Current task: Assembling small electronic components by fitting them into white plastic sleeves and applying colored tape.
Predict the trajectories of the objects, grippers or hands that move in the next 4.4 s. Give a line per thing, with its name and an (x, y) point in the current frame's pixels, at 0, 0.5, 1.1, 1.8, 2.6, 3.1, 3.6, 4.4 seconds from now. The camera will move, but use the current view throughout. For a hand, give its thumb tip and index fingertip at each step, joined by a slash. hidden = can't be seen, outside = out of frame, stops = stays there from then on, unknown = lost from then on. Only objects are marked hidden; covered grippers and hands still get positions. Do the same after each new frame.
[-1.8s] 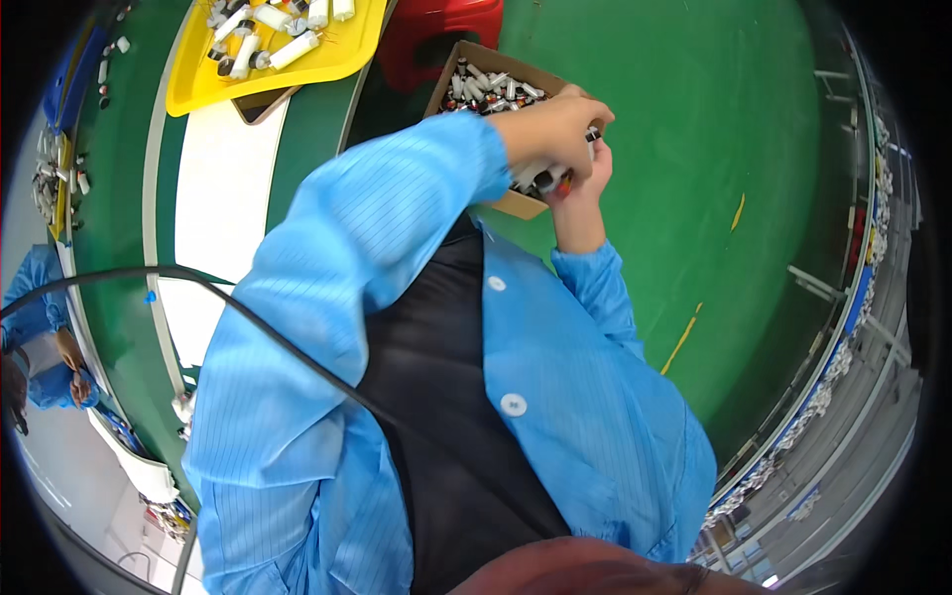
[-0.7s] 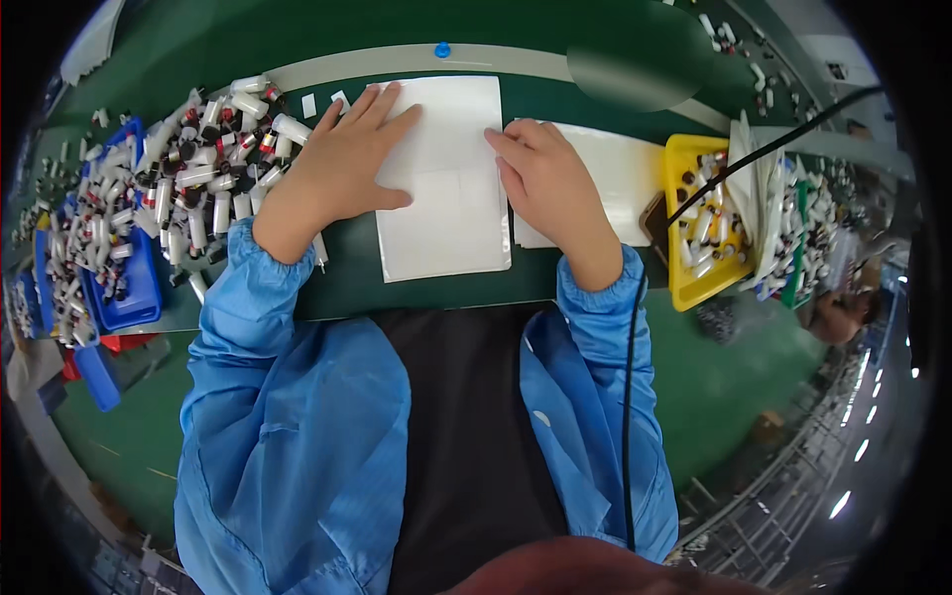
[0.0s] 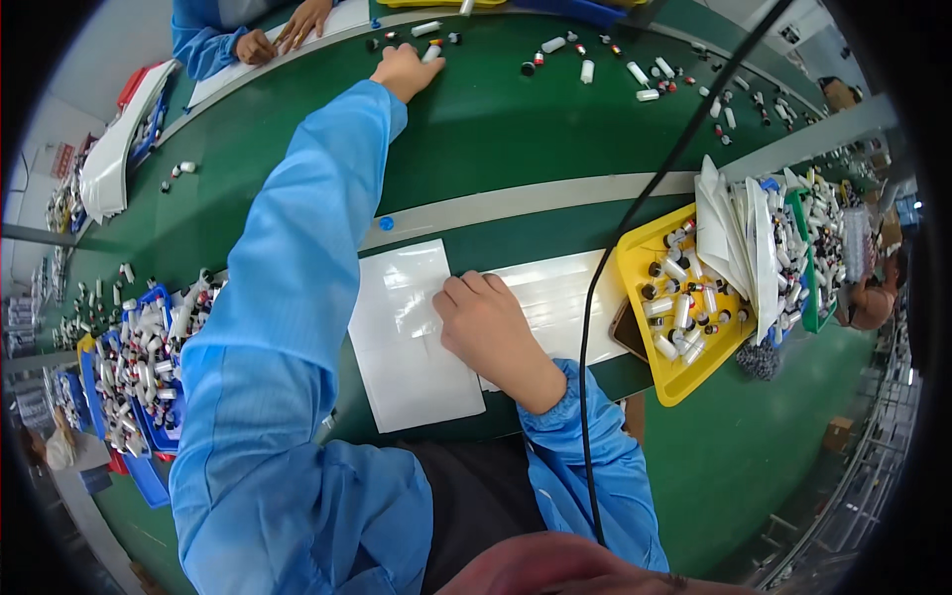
wired component with white sleeve: (434, 49) (373, 293) (265, 308) (303, 279) (281, 321) (301, 319) (286, 349) (186, 275)
white tape strip: hidden (451, 288) (377, 210) (414, 213) (391, 253) (387, 259) (408, 277) hidden
left hand: (438, 60)/(411, 54) (350, 232)/(387, 235) (306, 215)/(355, 204) (364, 229)/(380, 197) (382, 259)/(403, 231) (383, 266)/(404, 238) (387, 290)/(403, 256) (437, 71)/(425, 52)
right hand: (453, 318)/(450, 312) (457, 323)/(458, 320) (369, 296)/(374, 237) (401, 268)/(427, 227) (408, 249)/(404, 241) (397, 256)/(401, 247) (408, 258)/(403, 249) (436, 358)/(435, 353)

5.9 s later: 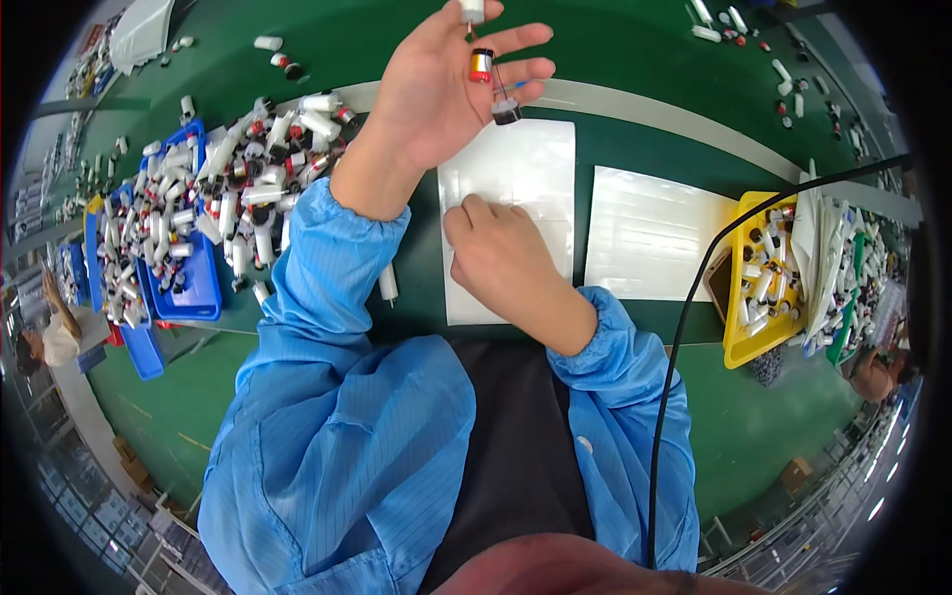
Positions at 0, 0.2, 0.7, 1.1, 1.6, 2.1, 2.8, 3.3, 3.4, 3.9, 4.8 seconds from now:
wired component with white sleeve: (480, 64) (494, 70) (567, 93) (570, 94) (569, 88) (576, 96) (581, 99) (574, 108) (579, 109) (397, 14) (369, 22)
white tape strip: hidden (469, 234) (600, 72) (597, 78) (594, 74) (574, 100) (574, 99) (569, 103) (576, 102) hidden hidden
left hand: (462, 6)/(509, 11) (469, 9)/(519, 17) (544, 77)/(571, 62) (553, 102)/(568, 48) (555, 86)/(561, 42) (558, 98)/(576, 50) (565, 106)/(579, 58) (565, 105)/(580, 71) (569, 108)/(587, 74) outside outside
right hand: (470, 247)/(467, 235) (478, 250)/(492, 218) (569, 127)/(599, 95) (569, 131)/(592, 102) (572, 123)/(598, 99) (607, 109)/(601, 99) (591, 107)/(591, 101) (582, 114)/(587, 101) (595, 109)/(605, 93) (487, 235)/(484, 232) (467, 251)/(463, 237)

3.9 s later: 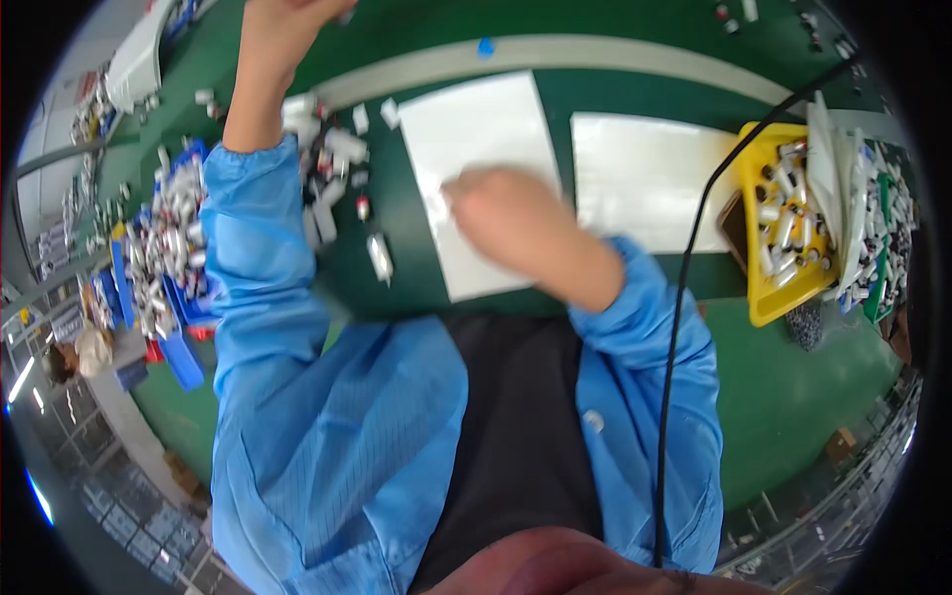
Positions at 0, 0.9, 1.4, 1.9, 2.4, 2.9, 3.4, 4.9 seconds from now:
wired component with white sleeve: (342, 13) (304, 28) (272, 43) stops
wired component with white sleeve: hidden outside (408, 57) (506, 61) (522, 48) (511, 54) (521, 66) (251, 66)
white tape strip: hidden hidden hidden (576, 19) (592, 24) (545, 65) (536, 71) hidden
left hand: outside outside outside (478, 9)/(532, 28) (524, 65)/(535, 18) (528, 75)/(550, 21) (534, 79)/(554, 34) outside
right hand: (468, 202)/(465, 200) (456, 222)/(449, 208) (484, 177)/(488, 149) (530, 93)/(555, 39) (545, 90)/(580, 42) (567, 72)/(562, 58) (551, 74)/(555, 63) (469, 209)/(467, 195)

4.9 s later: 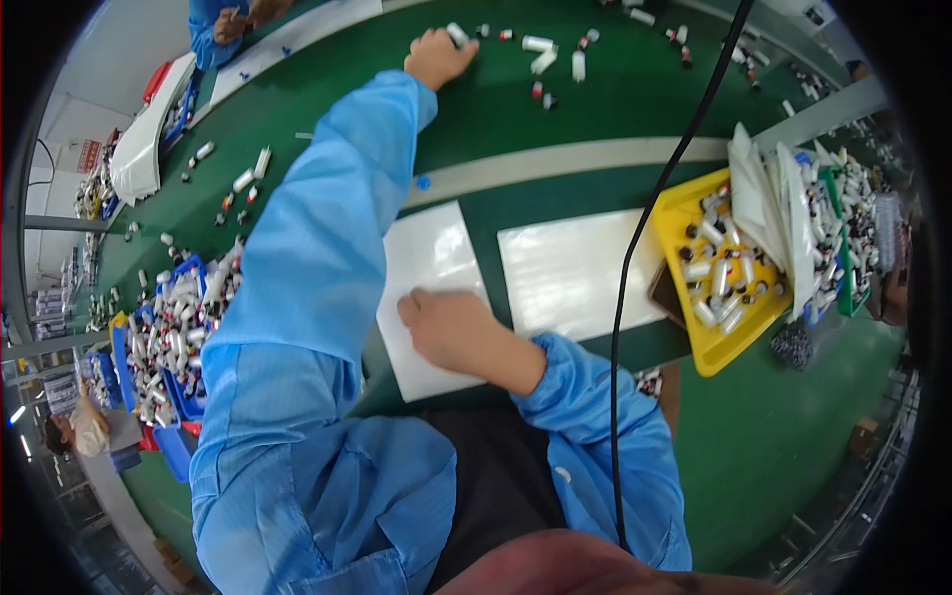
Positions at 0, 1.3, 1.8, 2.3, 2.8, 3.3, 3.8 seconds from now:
wired component with white sleeve: (473, 34) (404, 237) (423, 218) (418, 226) (421, 228) (398, 223) (244, 229)
white tape strip: hidden (452, 193) (479, 186) (448, 215) (457, 211) hidden hidden
left hand: (486, 51)/(457, 38) (388, 176)/(428, 181) (445, 209)/(452, 166) (444, 214)/(455, 166) (447, 219)/(461, 170) (394, 193)/(383, 145) (397, 122)/(387, 98)
right hand: (423, 324)/(420, 312) (441, 245)/(458, 207) (462, 231)/(483, 203) (465, 214)/(463, 206) (464, 214)/(467, 202) (455, 253)/(441, 238) (434, 332)/(433, 330)

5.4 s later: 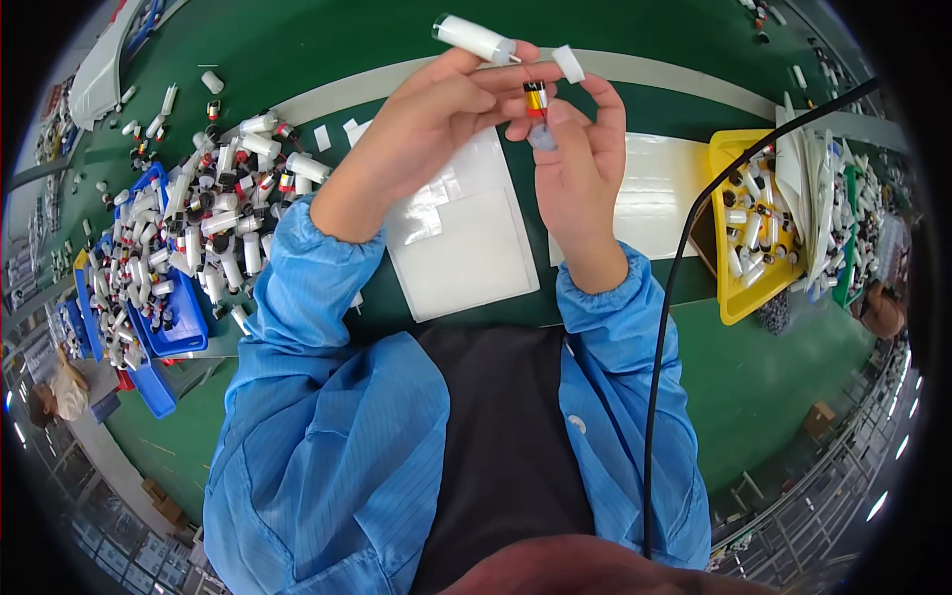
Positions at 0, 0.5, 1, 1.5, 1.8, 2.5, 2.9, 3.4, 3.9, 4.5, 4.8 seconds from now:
wired component with white sleeve: (535, 98) (506, 75) (519, 103) (520, 102) (528, 93) hidden hidden (199, 74) stops
wired component with white sleeve: hidden hidden hidden hidden outside outside outside outside outside (485, 51) (500, 135)
white tape strip: (568, 64) (571, 94) (521, 108) (526, 106) (538, 103) hidden hidden hidden hidden hidden hidden
white tape strip: hidden hidden hidden hidden hidden hidden hidden hidden hidden (531, 57) (546, 77)
left hand: (475, 62)/(530, 59) (496, 88)/(508, 41) (508, 113)/(534, 74) (519, 117)/(534, 89) (529, 113)/(539, 87) (298, 12)/outside outside outside outside (430, 4)/(497, 7) (451, 32)/(544, 66)
right hand: (552, 112)/(574, 79) (567, 111)/(593, 90) (543, 113)/(541, 99) (534, 110)/(542, 98) (534, 116)/(553, 88) (463, 186)/(464, 183) (466, 216)/(460, 200) (459, 238)/(451, 224) (453, 228)/(454, 210) (481, 131)/(540, 77) (532, 121)/(553, 86)

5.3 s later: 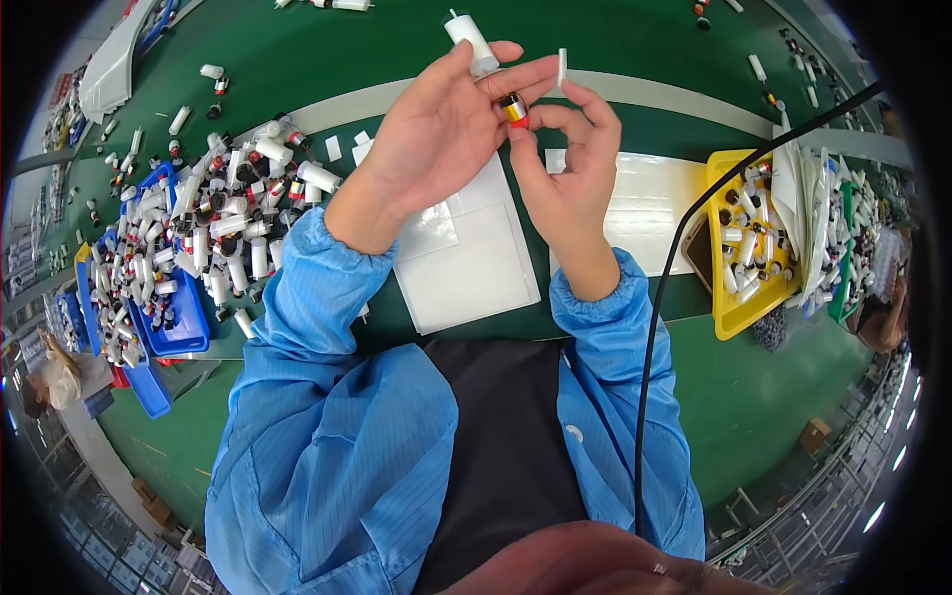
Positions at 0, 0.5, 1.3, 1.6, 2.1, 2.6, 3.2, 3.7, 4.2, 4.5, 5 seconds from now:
wired component with white sleeve: (513, 110) (540, 112) (509, 117) (508, 102) (501, 112) (512, 116) (503, 132) (514, 136) (522, 134) (560, 159) (366, 71)
white tape strip: (562, 68) (542, 72) (579, 73) (572, 76) (570, 78) (566, 79) (547, 99) (517, 109) (519, 106) (519, 112) hidden
left hand: (458, 48)/(526, 46) (519, 114)/(541, 60) (517, 116)/(525, 72) (508, 98)/(525, 56) (504, 100)/(513, 63) (513, 95)/(519, 67) (519, 101)/(527, 74) (515, 111)/(529, 79) (508, 107)/(519, 77) (513, 110)/(530, 69) (324, 22)/outside
right hand: (515, 136)/(567, 84) (558, 128)/(547, 80) (535, 126)/(584, 87) (516, 135)/(576, 94) (530, 130)/(584, 94) (525, 133)/(571, 95) (568, 113)/(564, 97) (546, 109)/(533, 99) (537, 108)/(535, 92) (539, 107)/(512, 91) (500, 173)/(491, 163)

